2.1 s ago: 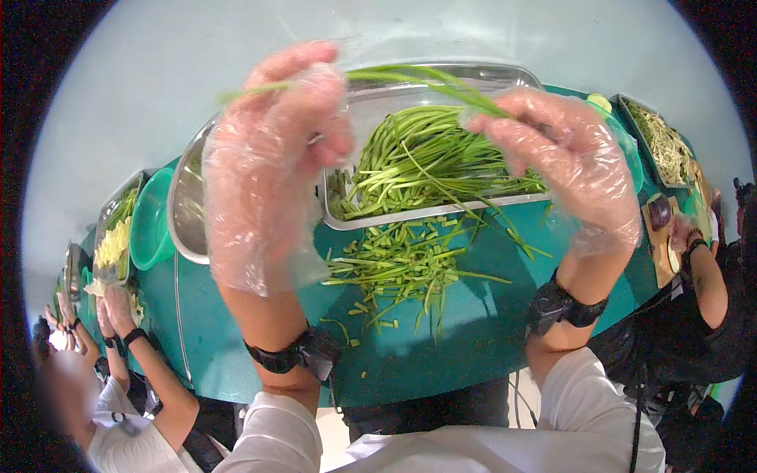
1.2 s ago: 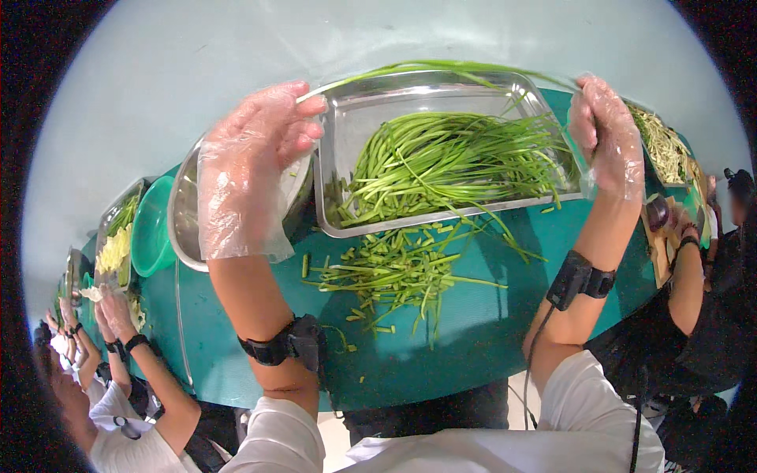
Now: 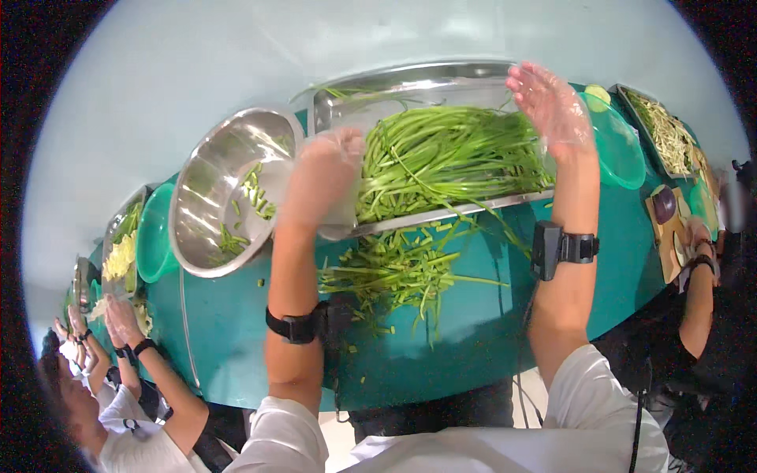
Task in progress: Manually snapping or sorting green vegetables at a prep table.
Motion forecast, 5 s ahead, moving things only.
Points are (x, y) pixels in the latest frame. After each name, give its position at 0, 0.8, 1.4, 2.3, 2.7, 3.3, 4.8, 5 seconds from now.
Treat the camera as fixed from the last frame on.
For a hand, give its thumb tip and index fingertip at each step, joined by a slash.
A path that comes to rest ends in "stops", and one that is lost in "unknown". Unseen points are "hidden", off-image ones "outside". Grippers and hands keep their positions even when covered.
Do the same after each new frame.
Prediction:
green chive stalk: (349, 93) (380, 91) (429, 86) (409, 88) stops
green chive stalk: hidden hidden hidden hidden (424, 134) (380, 118) (379, 93) (333, 123)
left hand: (361, 147)/(355, 139) (350, 109)/(346, 110) (404, 86)/(397, 86) (393, 167)/(401, 157) (391, 146)/(389, 136) (281, 121)/(280, 105) (384, 174)/(387, 160) (372, 188)/(374, 147)

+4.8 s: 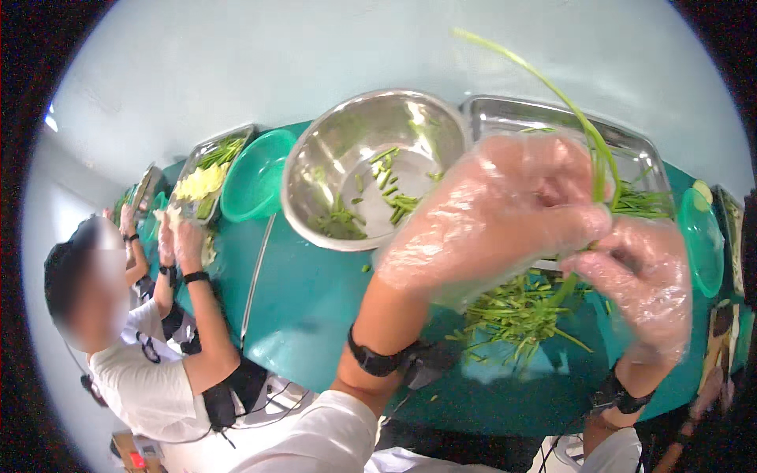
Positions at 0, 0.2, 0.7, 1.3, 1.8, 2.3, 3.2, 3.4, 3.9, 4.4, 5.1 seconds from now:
green chive stalk: (597, 148) (552, 154) (560, 175) (557, 170) (563, 190) (585, 189) (562, 195) (566, 199) (584, 225) (579, 215) (582, 174)
left hand: (594, 227)/(590, 213) (579, 235)/(582, 195) (578, 225)/(574, 183) (583, 192)/(571, 173) (594, 219)/(577, 186) (574, 156)/(563, 141) (594, 165)/(582, 142) (592, 156)/(585, 139) (592, 167)/(585, 137) (577, 166)/(569, 138) (568, 183)/(578, 163)
right hand: (583, 262)/(586, 263) (577, 263)/(573, 267) (594, 246)/(575, 264) (602, 253)/(597, 254) (591, 275)/(599, 267) (580, 256)/(581, 246) (616, 283)/(617, 257) (616, 269)/(614, 242) (582, 251)/(547, 241) (570, 256)/(544, 244) (579, 249)/(557, 239)

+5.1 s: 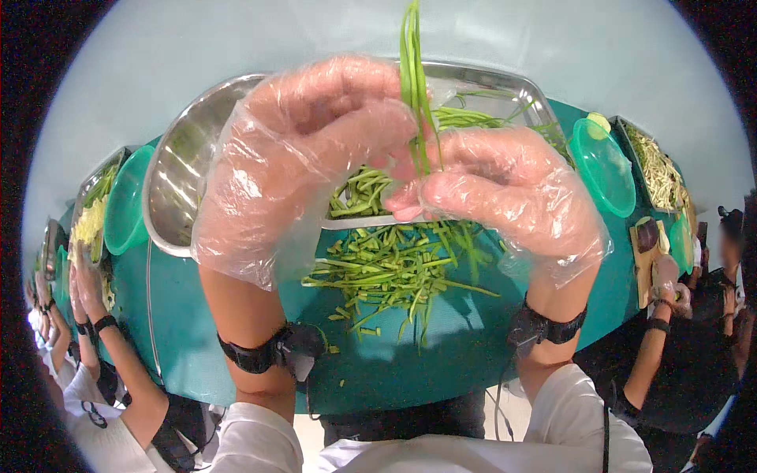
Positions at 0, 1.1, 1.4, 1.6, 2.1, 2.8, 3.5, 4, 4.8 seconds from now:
green chive stalk: (416, 106) (447, 120) (452, 116) (460, 120) (472, 129) (465, 107) (471, 103) (482, 98) (463, 92)
left hand: (395, 119)/(412, 95) (435, 176)/(444, 123) (434, 170)/(439, 120) (433, 174)/(435, 124) (454, 202)/(446, 145) (450, 162)/(452, 111) (452, 165)/(460, 107) (437, 141)/(452, 98) (422, 140)/(437, 88)
right hand: (427, 191)/(405, 187) (443, 183)/(449, 180) (460, 165)/(454, 158) (478, 139)/(468, 120) (500, 116)/(494, 118) (496, 124)/(484, 116) (498, 121)/(494, 123) (514, 105)/(500, 102) (490, 122)/(473, 98)

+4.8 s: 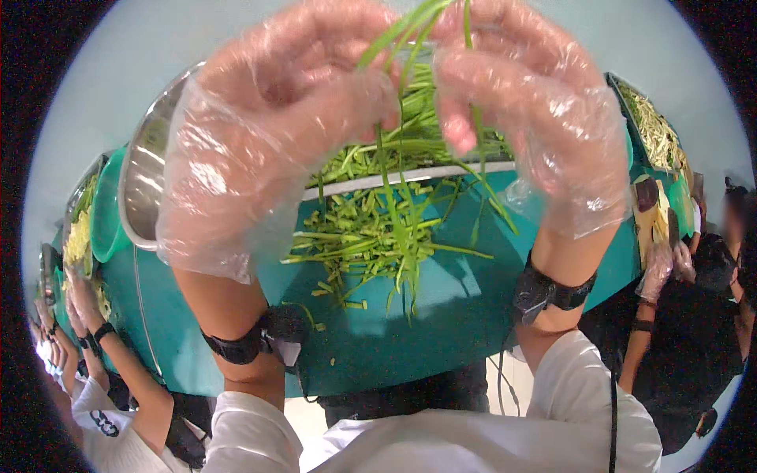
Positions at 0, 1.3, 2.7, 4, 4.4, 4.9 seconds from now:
green chive stalk: (414, 24) (429, 34) (462, 35) outside outside outside
left hand: (371, 83)/(388, 28) (409, 111)/(408, 36) (396, 63)/(383, 18) (322, 67)/(351, 56) (311, 66)/(344, 55) (298, 60)/(337, 46)
right hand: (448, 49)/(429, 30) (448, 58)/(443, 65) (592, 6)/outside outside outside outside

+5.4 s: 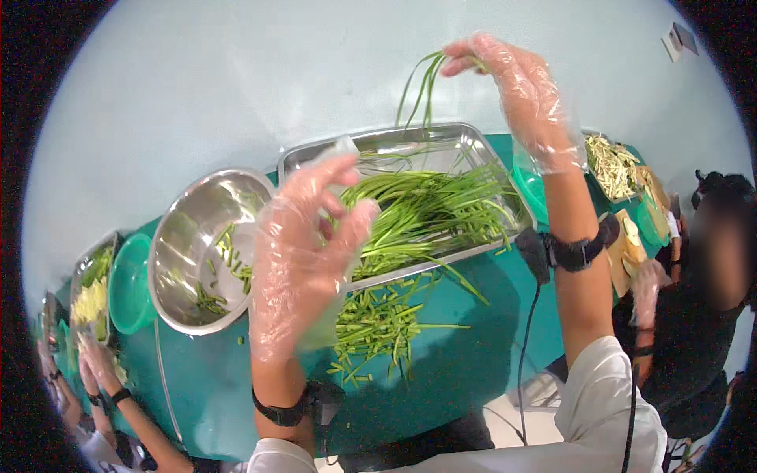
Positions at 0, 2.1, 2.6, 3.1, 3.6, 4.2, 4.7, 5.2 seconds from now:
green chive stalk: (426, 73) (387, 148) (400, 165) stops
leafy green chive stalk: hidden hidden hidden hidden (411, 197) (410, 191) (395, 180) (384, 200)
left hand: (368, 201)/(355, 154) (328, 154)/(317, 150) (351, 240)/(345, 228) (358, 240)/(355, 227) (358, 240)/(352, 229) (358, 192)/(352, 177) (332, 174)/(327, 162) (367, 183)/(371, 169)
right hand: (471, 47)/(454, 53) (445, 120)/(447, 106) (479, 162)/(471, 162) (489, 157)/(479, 148) (494, 144)/(485, 148) (413, 212)/(412, 167) (415, 218)/(407, 214) (388, 232)/(380, 243)

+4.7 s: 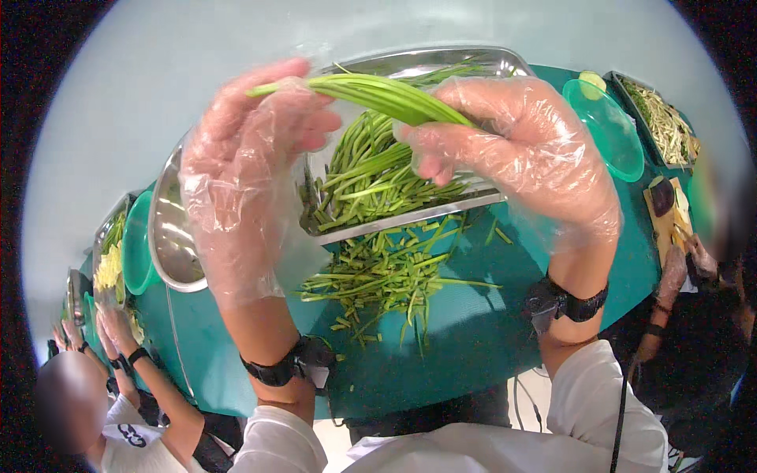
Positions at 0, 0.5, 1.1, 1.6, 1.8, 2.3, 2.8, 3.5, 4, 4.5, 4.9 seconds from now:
leafy green chive stalk: (396, 98) (381, 125) (366, 137) (369, 141) (370, 141) (374, 140) (369, 135) (362, 139) (365, 147) (364, 144) (354, 149)
left hand: (300, 96)/(304, 84) (350, 102)/(363, 87) (351, 105)/(345, 75) (343, 99)/(323, 70) (342, 104)/(323, 68) (344, 112)/(331, 70) (326, 98)/(331, 77) (332, 107)/(341, 83) (337, 118)/(348, 88) (351, 137)/(353, 93) (340, 127)/(351, 89)
right hand: (427, 150)/(419, 145) (386, 169)/(383, 183) (384, 151)/(379, 171) (378, 162)/(374, 176) (377, 167)/(375, 176) (391, 174)/(398, 177) (383, 174)/(367, 162) (383, 203)/(387, 187) (383, 204)/(385, 188) (394, 171)/(385, 162) (401, 151)/(390, 146)

